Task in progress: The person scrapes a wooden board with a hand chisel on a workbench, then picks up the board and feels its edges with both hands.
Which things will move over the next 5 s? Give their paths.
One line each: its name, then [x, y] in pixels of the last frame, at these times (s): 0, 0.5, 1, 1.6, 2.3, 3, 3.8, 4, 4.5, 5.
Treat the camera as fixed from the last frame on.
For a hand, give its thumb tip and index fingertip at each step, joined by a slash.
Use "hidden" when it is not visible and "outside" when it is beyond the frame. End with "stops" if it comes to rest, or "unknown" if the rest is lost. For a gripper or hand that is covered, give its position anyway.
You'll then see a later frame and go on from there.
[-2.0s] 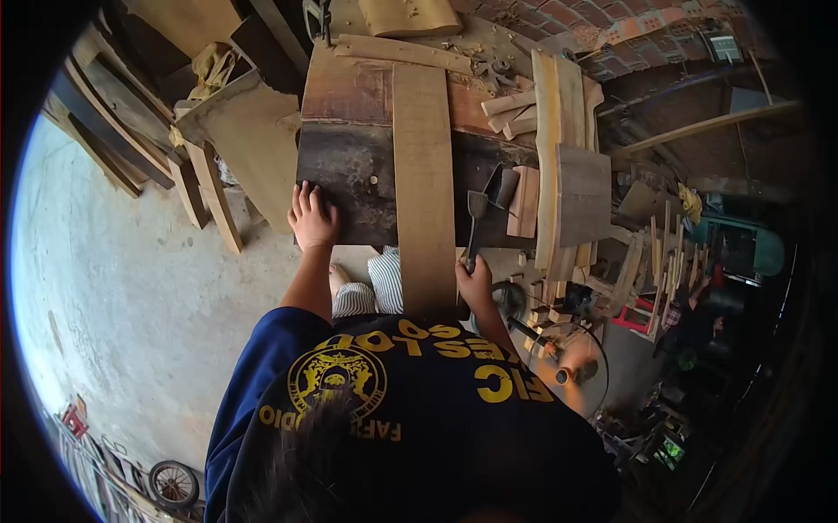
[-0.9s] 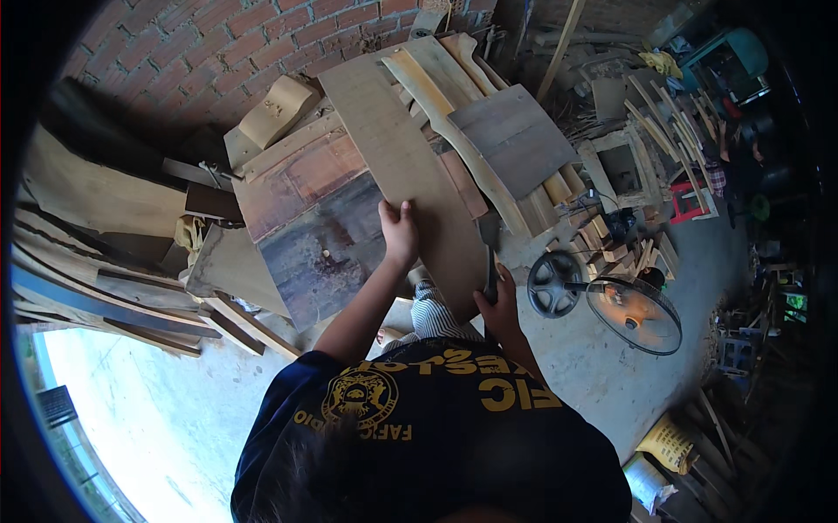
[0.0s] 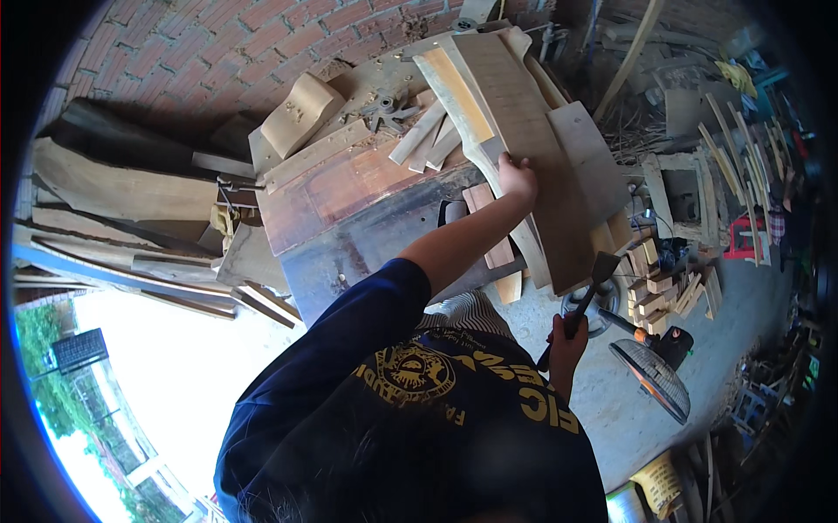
long brown wooden board: [532, 148] [514, 125] stops
wide-bladed hand chisel: [577, 311] [523, 247] [425, 186] [412, 170] [397, 192] [431, 132] [337, 162] [319, 172] [287, 201] [362, 251]
left hand: [523, 161]/[510, 153] [433, 191]/[438, 184] [319, 298]/[306, 308] [324, 300]/[309, 310] [324, 300]/[309, 310] [326, 299]/[311, 308] stops
right hand: [556, 316]/[564, 317] [518, 279]/[522, 237] [414, 196]/[415, 168] [408, 174]/[407, 157] [398, 204]/[406, 189] [440, 132]/[439, 122] [347, 156]/[343, 148] [326, 166]/[322, 159] [293, 196]/[294, 187] [363, 247]/[371, 260]

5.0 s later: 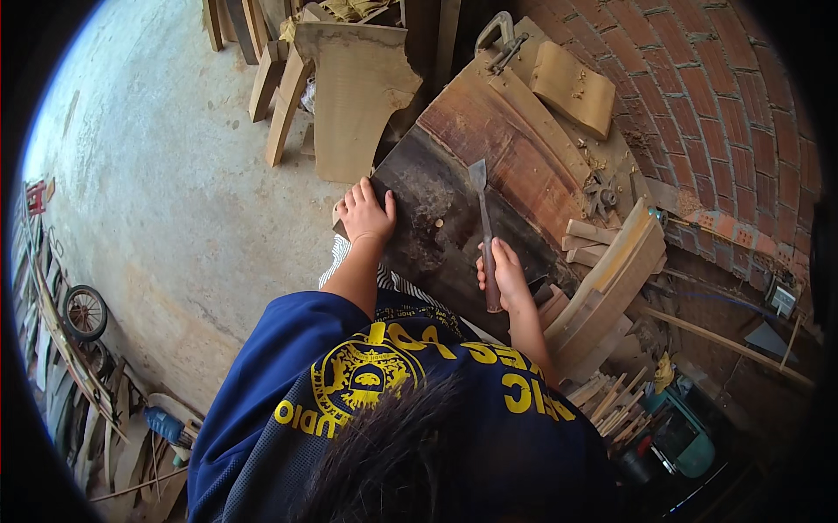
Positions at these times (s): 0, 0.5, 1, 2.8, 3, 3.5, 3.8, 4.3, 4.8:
wide-bladed hand chisel: [487, 235] [454, 293] [445, 300] [388, 392] [389, 389] [388, 380] [404, 371] [420, 374] [431, 382]
short pale wooden board: hidden [344, 197] [344, 197] [381, 207] [374, 214] [354, 306] [290, 356] [442, 287] [481, 257]
left hand: [389, 195]/[362, 178] [400, 195]/[373, 180] [406, 194]/[380, 178] [387, 240]/[384, 237] [378, 253]/[376, 247] [336, 336]/[338, 330] [285, 402]/[289, 395] [352, 356]/[363, 342] [411, 312]/[413, 305]
right hand: [496, 239]/[481, 247] [457, 295]/[446, 303] [437, 301]/[437, 306] [372, 396]/[377, 394] [375, 397]/[378, 394] [377, 383]/[376, 382] [399, 368]/[392, 371] [409, 370]/[402, 372] [409, 386]/[420, 385]

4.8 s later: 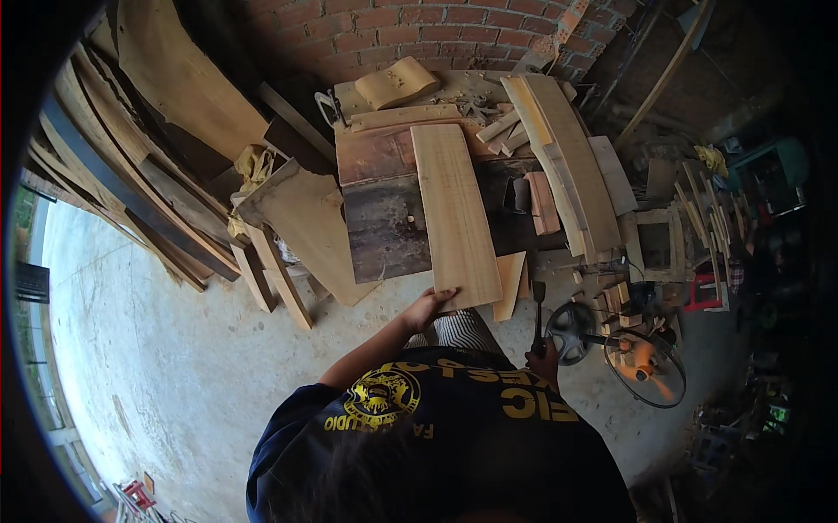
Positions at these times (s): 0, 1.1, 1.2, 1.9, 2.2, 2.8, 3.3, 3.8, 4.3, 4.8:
wide-bladed hand chisel: [538, 332] [505, 265] [503, 265] [475, 204] [488, 240] [506, 280] [508, 271] [505, 280] [499, 260] [503, 265]
left hand: [454, 289]/[458, 289] [462, 295]/[460, 294] [461, 295]/[458, 295] [433, 270]/[429, 274] [445, 266]/[444, 274] [448, 271]/[449, 281] [439, 266]/[426, 270] [447, 264]/[420, 232] [446, 264]/[417, 222] [445, 271]/[428, 227]
right hand: [527, 353]/[534, 344] [512, 288]/[511, 265] [511, 288]/[510, 265] [479, 223]/[478, 205] [493, 265]/[493, 243] [515, 307]/[516, 285] [520, 296]/[518, 277] [510, 305]/[508, 285] [507, 282]/[505, 264] [510, 288]/[508, 270]

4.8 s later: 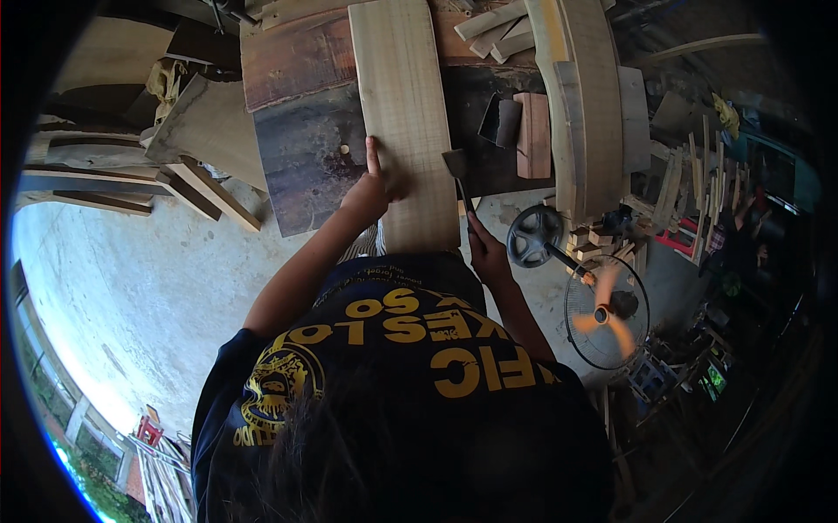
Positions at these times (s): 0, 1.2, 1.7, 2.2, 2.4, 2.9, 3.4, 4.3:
wide-bladed hand chisel: [467, 205] [462, 216] [465, 213] [459, 137] [459, 176] [448, 119] [450, 141] [426, 70]
left hand: [394, 203]/[373, 147] [391, 196]/[364, 142] [393, 195]/[383, 145] [402, 197]/[367, 144] [402, 197]/[365, 144] [403, 197]/[369, 144] [409, 198]/[393, 146] [417, 82]/[427, 50]
right hand: [472, 236]/[473, 213] [462, 244]/[465, 222] [465, 242]/[468, 219] [454, 170]/[456, 148] [462, 211]/[462, 184] [448, 150]/[448, 126] [450, 176]/[452, 148] [427, 102]/[432, 74]

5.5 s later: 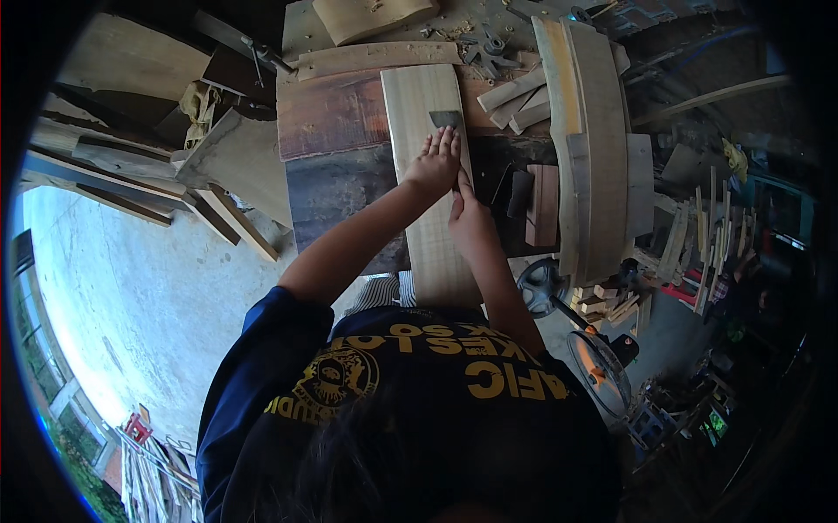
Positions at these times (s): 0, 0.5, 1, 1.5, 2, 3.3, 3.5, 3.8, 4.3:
wide-bladed hand chisel: [454, 163] [450, 156] [446, 167] [452, 248] [431, 187] [425, 225] [429, 242] [417, 193] [423, 214]
left hand: [451, 165]/[453, 134] [449, 158]/[446, 126] [443, 165]/[443, 136] [449, 237]/[447, 212] [427, 171]/[425, 152] [424, 214]/[425, 184] [428, 229]/[429, 199] [419, 190]/[420, 160] [426, 206]/[424, 176]
right hand: [456, 197]/[463, 167] [452, 192]/[458, 162] [454, 201]/[459, 171] [459, 285]/[461, 250] [437, 217]/[442, 183] [428, 263]/[436, 229] [431, 275]/[438, 242] [417, 240]/[428, 205] [426, 256]/[434, 219]

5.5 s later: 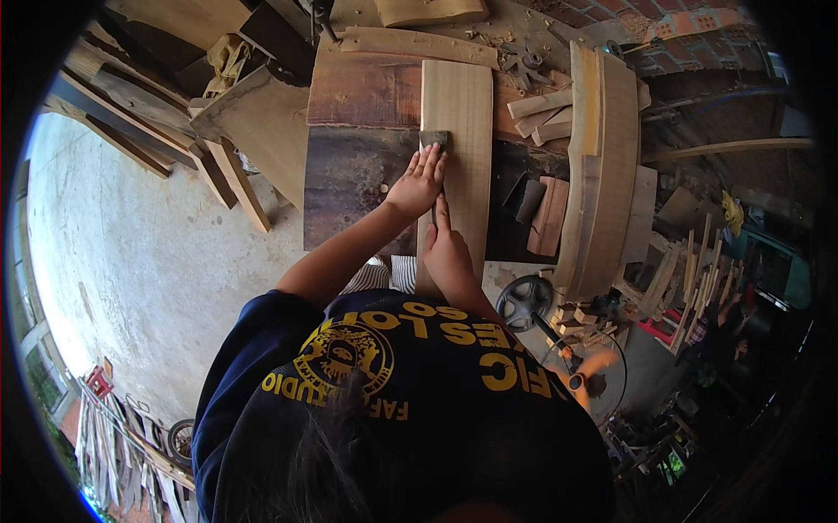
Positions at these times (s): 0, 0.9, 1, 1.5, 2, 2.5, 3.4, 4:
wide-bladed hand chisel: [436, 191] [438, 164] [435, 165] [432, 163] [430, 129] [433, 207] [446, 204] [451, 113]
left hand: [437, 184]/[442, 155] [437, 157]/[444, 130] [436, 161]/[443, 135] unknown
right hand: [431, 231]/[445, 199] [433, 198]/[448, 165] [431, 204]/[446, 171] [428, 202]/[441, 170] [425, 168]/[440, 137] [432, 242]/[445, 208] [443, 240]/[455, 205] [449, 142]/[459, 120]

